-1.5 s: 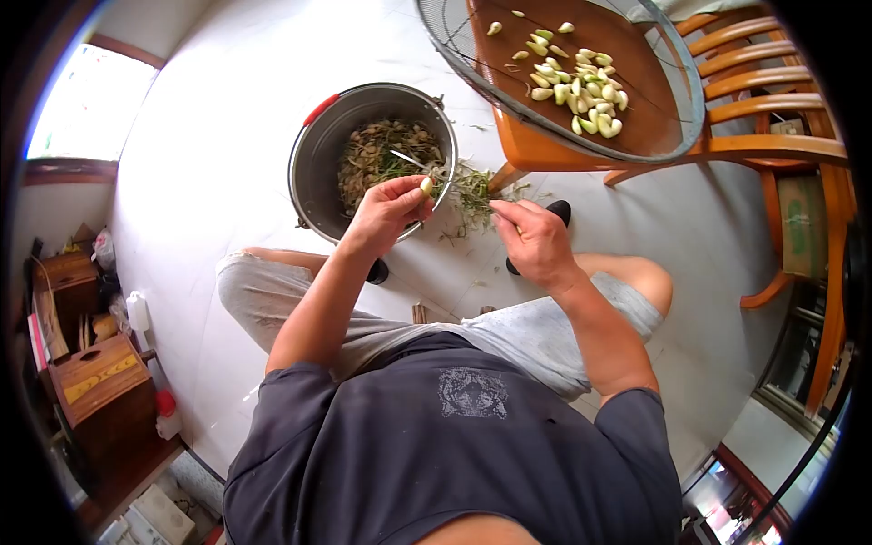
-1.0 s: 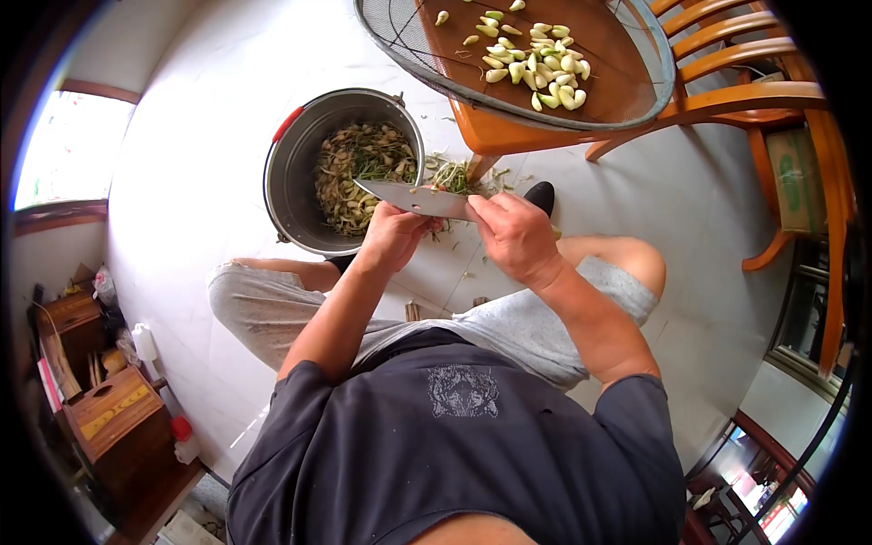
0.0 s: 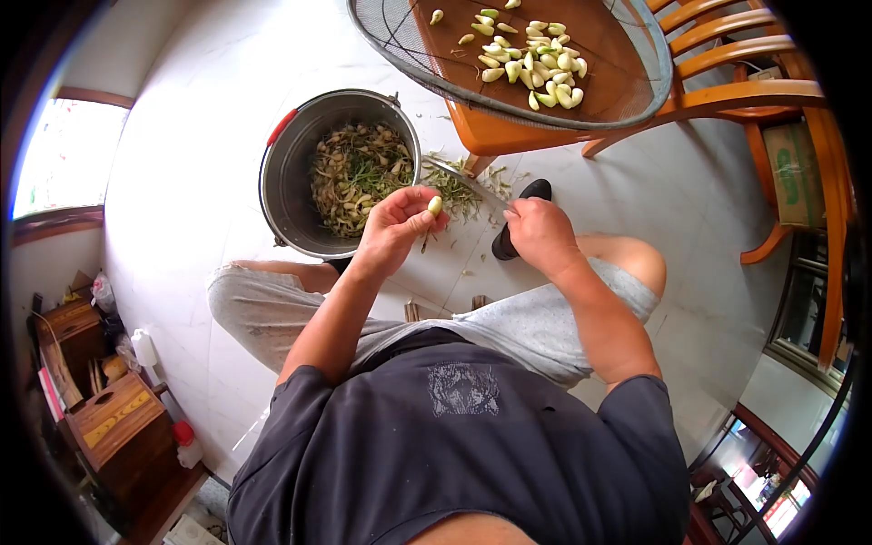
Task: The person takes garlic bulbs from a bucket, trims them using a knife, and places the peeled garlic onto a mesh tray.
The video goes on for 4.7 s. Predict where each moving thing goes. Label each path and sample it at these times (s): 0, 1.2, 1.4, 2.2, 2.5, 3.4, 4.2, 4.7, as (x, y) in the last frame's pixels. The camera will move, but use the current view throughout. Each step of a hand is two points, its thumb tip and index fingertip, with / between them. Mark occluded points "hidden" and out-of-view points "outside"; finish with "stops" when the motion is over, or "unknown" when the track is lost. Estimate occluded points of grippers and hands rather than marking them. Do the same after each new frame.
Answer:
kitchen knife: (482, 192) (445, 201) (466, 199) (473, 202) (459, 206) (445, 182) (435, 204) (434, 209)
left hand: (432, 211)/(435, 197) (426, 199)/(416, 196) (426, 201)/(415, 196) (345, 154)/(343, 163) (360, 196)/(348, 196) (373, 181)/(380, 170) (426, 205)/(433, 199) (424, 207)/(428, 208)
right hand: (512, 214)/(512, 215) (481, 219)/(478, 213) (497, 223)/(499, 224) (501, 223)/(509, 227) (490, 224)/(498, 228) (478, 212)/(477, 205) stops

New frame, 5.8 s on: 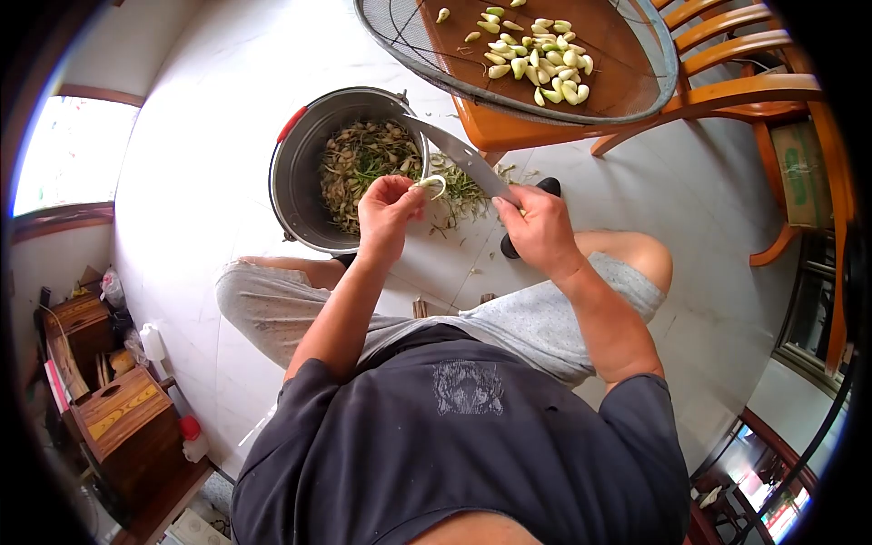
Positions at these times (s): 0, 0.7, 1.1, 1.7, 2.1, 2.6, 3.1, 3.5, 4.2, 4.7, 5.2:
kitchen knife: (471, 163) (455, 195) (451, 197) (484, 203) (479, 204) (464, 205) (466, 209) (456, 192) (438, 210) (444, 211) (483, 179)
garlic bulb with curled stem: (420, 185) (436, 188) (447, 161) (473, 100) hidden hidden hidden hidden hidden hidden hidden
slender garlic bulb: hidden hidden hidden hidden hidden hidden hidden (367, 179) hidden hidden (423, 191)
left hand: (420, 187)/(413, 187) (438, 191)/(430, 193) (438, 194)/(431, 196) (472, 108)/(458, 102) (370, 121)/(369, 131) (371, 199)/(372, 194) (370, 203)/(373, 197) (370, 184)/(367, 178) (418, 197)/(424, 193) (423, 198)/(425, 196) (425, 195)/(423, 187)
right hand: (501, 203)/(499, 197) (490, 218)/(486, 207) (491, 218)/(489, 209) (509, 223)/(517, 227) (509, 226)/(518, 229) (495, 223)/(503, 227) (496, 227)/(506, 230) (487, 213)/(493, 215) (481, 222)/(476, 205) (486, 219)/(483, 206) (510, 206)/(511, 208)

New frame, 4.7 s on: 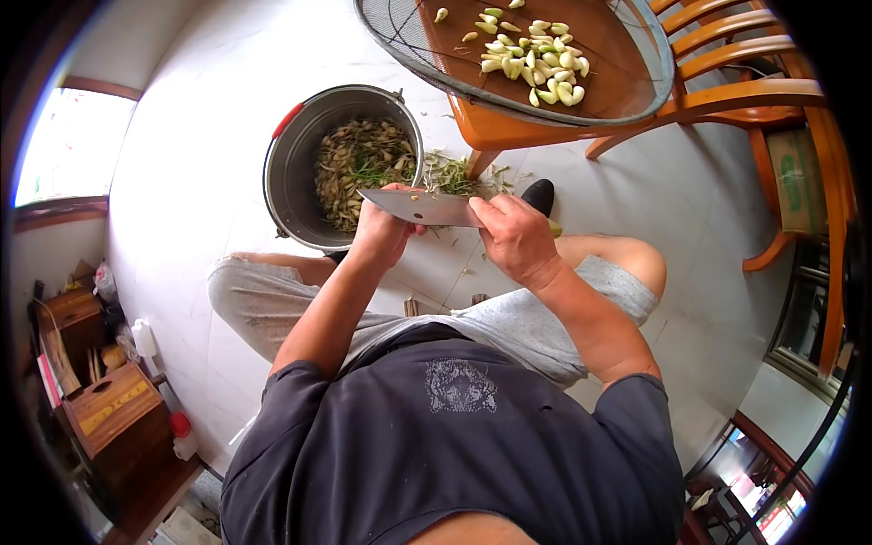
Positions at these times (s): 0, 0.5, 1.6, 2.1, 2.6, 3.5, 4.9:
kitchen knife: (437, 208) (477, 178) (452, 191) (451, 191) (449, 192) (469, 213) (451, 201)
left hand: (417, 195)/(419, 194) (419, 192)/(416, 184) (422, 188)/(413, 187) (424, 186)/(416, 187) (426, 188)/(417, 189) (455, 26)/(457, 25) (344, 184)/(343, 188)
right hand: (480, 217)/(477, 204) (504, 205)/(505, 207) (482, 216)/(479, 207) (481, 217)/(478, 209) (482, 217)/(479, 210) (493, 231)/(501, 232) (483, 218)/(494, 222)

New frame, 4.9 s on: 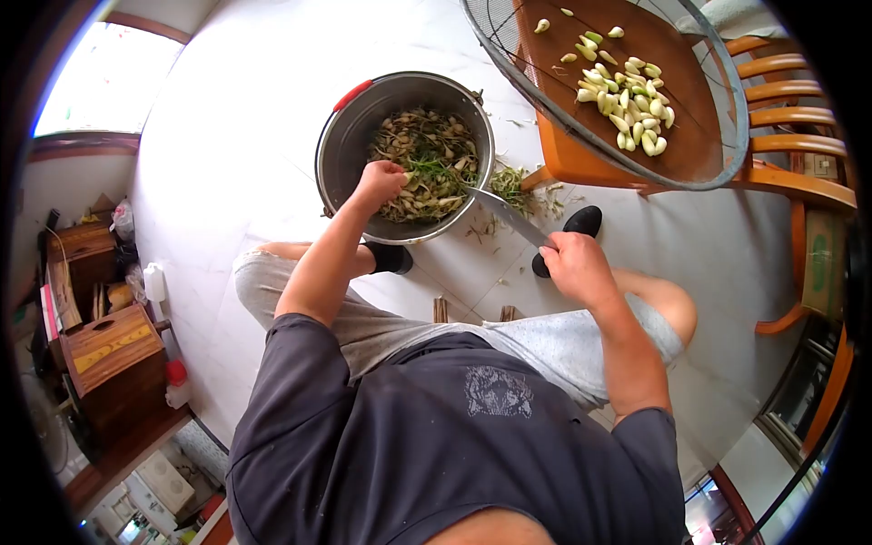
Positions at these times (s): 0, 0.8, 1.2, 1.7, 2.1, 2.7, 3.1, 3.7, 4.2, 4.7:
kitchen knife: (519, 223) (504, 208) (511, 216) (517, 220) (547, 229) (549, 194) (540, 198) (513, 223) (511, 225) (550, 215)
garlic bulb with green shoot: (407, 176) (454, 202) (486, 214) (488, 211) (490, 210) (479, 191) (488, 200) hidden hidden (503, 216)
left hand: (403, 174)/(401, 178) (460, 209)/(451, 199) (495, 219)/(489, 207) (499, 215)/(499, 200) (492, 215)/(489, 201) (474, 197)/(475, 193) (476, 197)/(481, 193) (494, 212)/(498, 210) stops
right hand: (547, 248)/(556, 254) (539, 245)/(536, 232) (546, 248)/(543, 237) (552, 247)/(553, 244) (565, 257)/(569, 259) (565, 236)/(566, 240) (560, 242)/(559, 239) (549, 247)/(550, 237) (547, 246)/(550, 234) (570, 247)/(574, 255)

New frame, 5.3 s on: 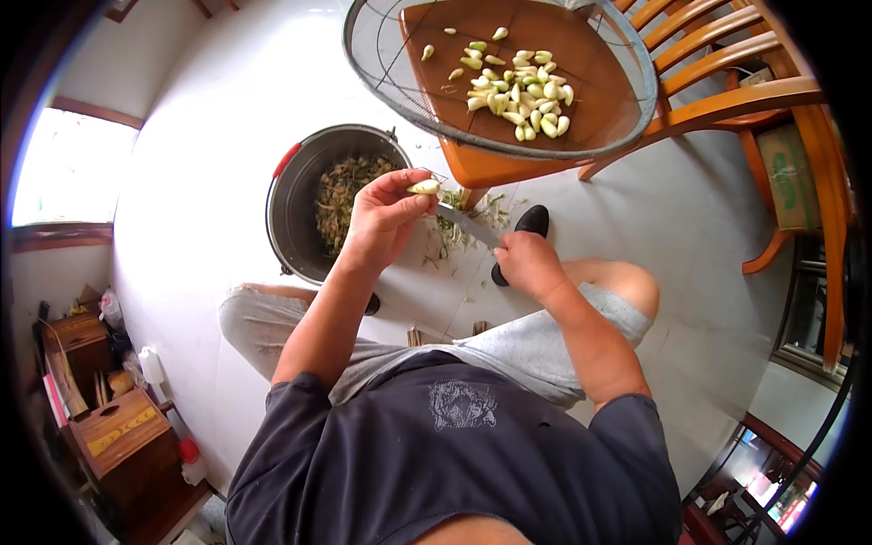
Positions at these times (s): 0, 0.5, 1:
kitchen knife: (477, 230) (463, 242) (464, 245)
garlic bulb with green shoot: (425, 187) (467, 123) (493, 97)
left hand: (423, 196)/(426, 176) (462, 120)/(462, 130) (494, 87)/(484, 95)
right hand: (500, 250)/(505, 254) (489, 262)/(496, 266) (489, 265)/(496, 267)

